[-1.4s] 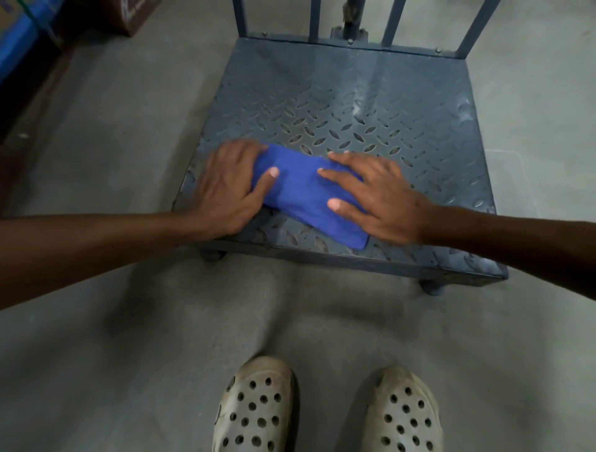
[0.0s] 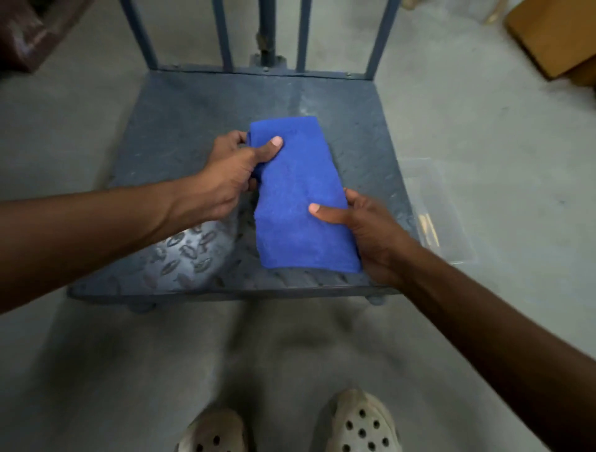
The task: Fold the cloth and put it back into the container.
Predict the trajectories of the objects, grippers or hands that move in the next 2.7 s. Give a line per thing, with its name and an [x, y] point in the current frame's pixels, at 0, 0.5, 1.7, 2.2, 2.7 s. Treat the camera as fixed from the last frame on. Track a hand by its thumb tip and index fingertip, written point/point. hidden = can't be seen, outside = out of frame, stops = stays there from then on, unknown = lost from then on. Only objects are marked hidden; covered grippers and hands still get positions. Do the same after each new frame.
blue folded cloth: [300, 194] [299, 211] [471, 165] [522, 177] [512, 190]
left hand: [287, 138]/[272, 137] [279, 182]/[281, 178] [450, 117]/[443, 58] [493, 170]/[495, 163] [502, 191]/[500, 160]
right hand: [309, 212]/[309, 197] [324, 210]/[329, 190] [506, 164]/[515, 161] [541, 187]/[548, 184] [521, 198]/[518, 198]

